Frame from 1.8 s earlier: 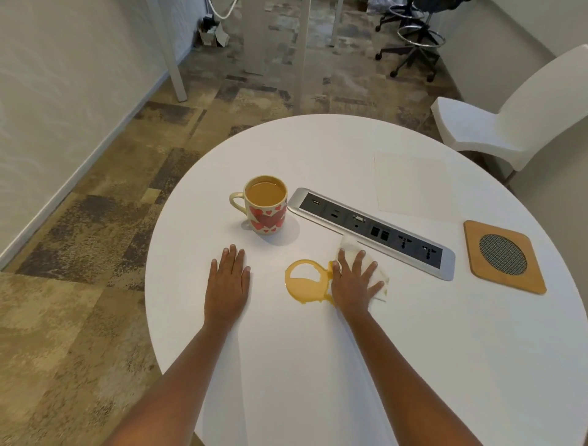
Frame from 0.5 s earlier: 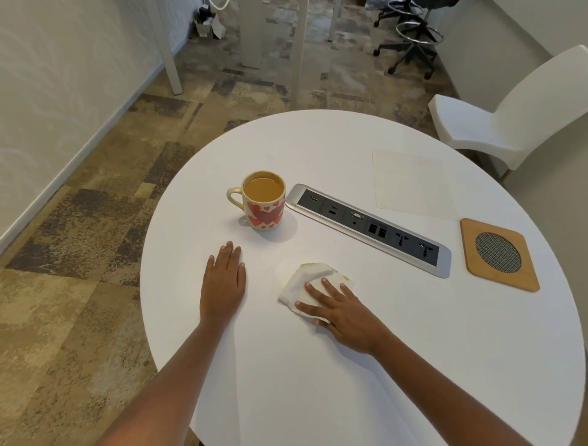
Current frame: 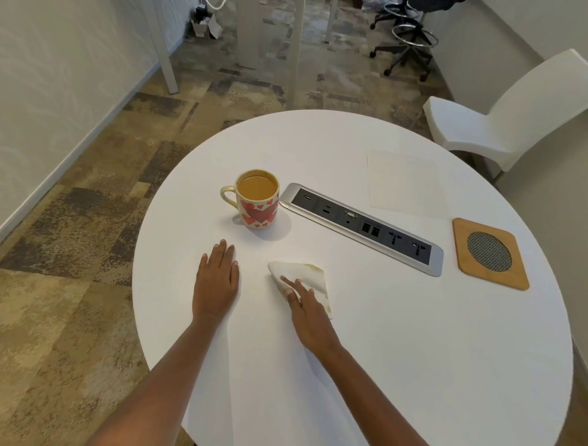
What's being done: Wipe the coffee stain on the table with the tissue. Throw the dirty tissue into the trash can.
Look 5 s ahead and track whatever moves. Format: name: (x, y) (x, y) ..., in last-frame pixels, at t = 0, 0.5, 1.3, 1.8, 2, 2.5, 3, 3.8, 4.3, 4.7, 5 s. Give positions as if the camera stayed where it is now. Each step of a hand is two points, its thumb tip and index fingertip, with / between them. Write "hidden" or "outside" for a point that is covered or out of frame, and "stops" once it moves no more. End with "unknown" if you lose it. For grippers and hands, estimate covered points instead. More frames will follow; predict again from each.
white paper tissue: (303, 285) (324, 279) (312, 282) (315, 289) (316, 284) (316, 257) (294, 285) (388, 320) (531, 393) outside outside
left hand: (232, 266)/(229, 249) (231, 266)/(229, 251) (231, 267)/(229, 252) (232, 265)/(229, 251) (232, 266)/(229, 251) (232, 267)/(229, 256) (231, 264)/(228, 254) (289, 274)/(297, 260) (446, 336)/(454, 329) (585, 391)/(581, 388) outside
right hand: (289, 289)/(280, 273) (352, 254)/(331, 264) (315, 297)/(318, 266) (329, 295)/(338, 273) (335, 288)/(332, 273) (325, 275)/(320, 262) (294, 304)/(290, 292) (396, 344)/(396, 323) (547, 419)/(548, 397) outside outside

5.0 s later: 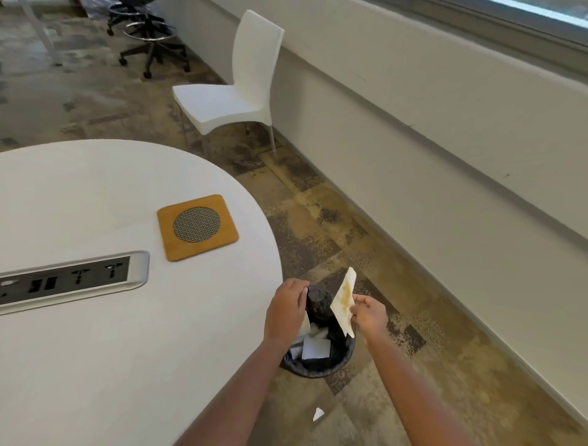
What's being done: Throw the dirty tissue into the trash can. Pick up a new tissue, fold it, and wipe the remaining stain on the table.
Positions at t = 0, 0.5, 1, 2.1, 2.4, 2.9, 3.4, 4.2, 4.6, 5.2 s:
white paper tissue: (345, 302) (301, 322) (301, 322) hidden hidden hidden hidden hidden hidden hidden
white paper tissue: (73, 207) (73, 207) (73, 207) (73, 207) (73, 199) (112, 228) (193, 284) (186, 308) (186, 307) (192, 316)
left hand: (303, 285)/(308, 279) (297, 277)/(300, 267) (231, 276)/(235, 268) (62, 238)/(66, 228) (59, 254)/(56, 247) (155, 265)/(143, 261) (150, 299)/(141, 289) (161, 326)/(154, 313) (150, 311)/(159, 317) (151, 320)/(153, 318)
right hand: (355, 308)/(352, 299) (350, 324)/(346, 316) (309, 287)/(300, 278) (168, 237)/(163, 237) (167, 239)/(156, 237) (153, 232)/(146, 244) (229, 292)/(233, 279) (190, 302)/(181, 279) (161, 321)/(161, 312) (209, 305)/(203, 296)

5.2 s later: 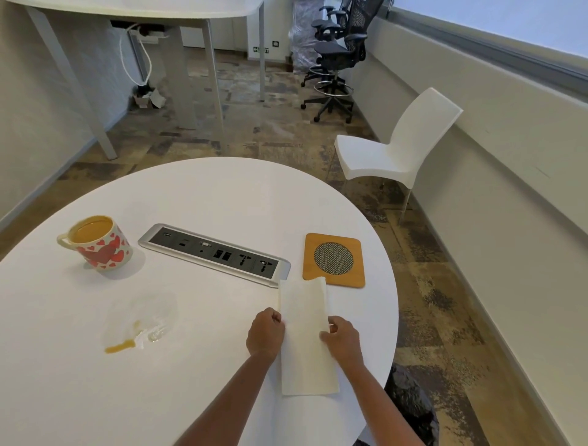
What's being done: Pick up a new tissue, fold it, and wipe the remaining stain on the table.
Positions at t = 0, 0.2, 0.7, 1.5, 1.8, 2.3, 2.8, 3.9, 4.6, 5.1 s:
white paper tissue: (307, 336) (299, 324) (262, 321) (200, 294) (189, 313) (177, 318) (167, 327) (224, 315) (121, 310) (119, 343)
left hand: (277, 321)/(277, 319) (281, 316)/(268, 312) (244, 331)/(247, 315) (169, 296)/(181, 293) (166, 308)/(178, 300) (156, 314)/(159, 294) (143, 314)/(145, 312) (94, 298)/(105, 292) (83, 301)/(100, 283) (83, 305)/(101, 287)
right hand: (324, 335)/(321, 324) (317, 328)/(312, 318) (279, 326)/(275, 310) (211, 309)/(204, 295) (186, 317)/(177, 309) (185, 323)/(188, 306) (195, 310)/(179, 306) (203, 324)/(217, 300) (106, 335)/(101, 319) (121, 359)/(112, 352)

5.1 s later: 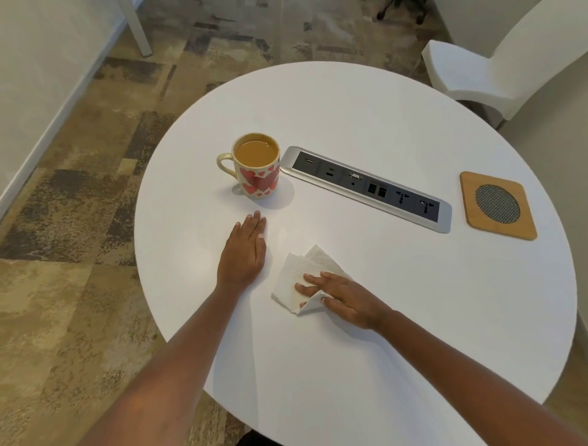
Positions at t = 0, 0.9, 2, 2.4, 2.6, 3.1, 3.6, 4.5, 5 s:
white paper tissue: (308, 279) (381, 284) (360, 251) (344, 243) (338, 246) (326, 237) (337, 218) (293, 269) (416, 279)
left hand: (258, 236)/(260, 216) (258, 237)/(260, 220) (256, 236)/(262, 221) (258, 236)/(262, 222) (259, 236)/(262, 222) (259, 236)/(263, 223) (258, 237)/(258, 218) (247, 230)/(250, 213) (250, 234)/(251, 216)
right hand: (321, 296)/(298, 285) (361, 282)/(375, 264) (384, 242)/(373, 236) (353, 260)/(338, 238) (334, 279)/(319, 260) (313, 254)/(325, 228) (352, 227)/(347, 208) (290, 286)/(275, 268) (410, 307)/(408, 264)

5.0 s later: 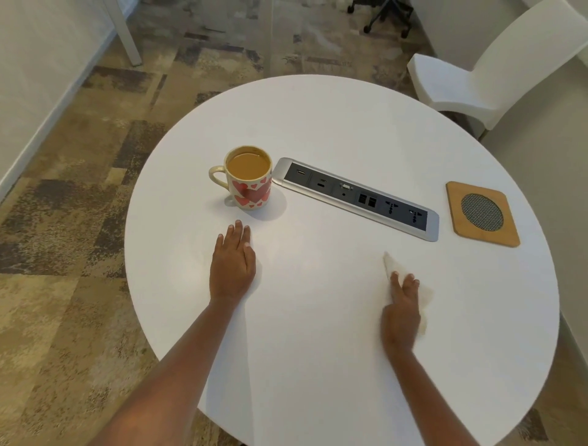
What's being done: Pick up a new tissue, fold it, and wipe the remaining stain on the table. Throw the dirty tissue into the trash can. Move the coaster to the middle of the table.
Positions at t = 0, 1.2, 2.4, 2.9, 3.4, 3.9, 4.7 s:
white paper tissue: (407, 290) (421, 295) outside (549, 366) stops
square wooden coaster with mesh center: (482, 212) (482, 212) (482, 212) (482, 212) (482, 212) (482, 212) (489, 224)
left hand: (243, 246)/(244, 228) (299, 274)/(292, 257) (570, 332)/(574, 309) (553, 314)/(554, 292) (528, 284)/(525, 262) (486, 237)/(469, 218) (455, 234)/(466, 228)
right hand: (402, 315)/(399, 273) (445, 323)/(420, 295) outside outside/(585, 371) outside/(587, 309) (551, 257)/(539, 244) (524, 253)/(524, 259)

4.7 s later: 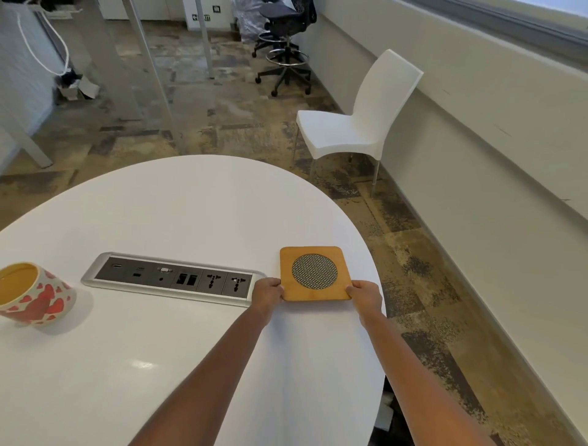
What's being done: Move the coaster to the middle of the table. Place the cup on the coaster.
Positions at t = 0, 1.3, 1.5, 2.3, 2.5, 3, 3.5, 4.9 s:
square wooden coaster with mesh center: (314, 272) (170, 361) (133, 363) (118, 354) (117, 355) (107, 358) stops
mug with red hearts: (34, 293) (34, 293) (34, 293) (34, 293) (34, 293) (34, 293) (34, 293) (48, 295)
left hand: (279, 292)/(285, 284) (102, 410)/(118, 393) (62, 409)/(80, 393) (49, 373)/(69, 363) (50, 375)/(69, 361) (38, 366)/(53, 349) outside outside
right hand: (350, 295)/(347, 302) (214, 386)/(215, 382) (173, 391)/(174, 388) (143, 393)/(152, 383) (143, 394)/(149, 387) (142, 393)/(153, 370) (7, 337)/(50, 296) outside/(45, 267)

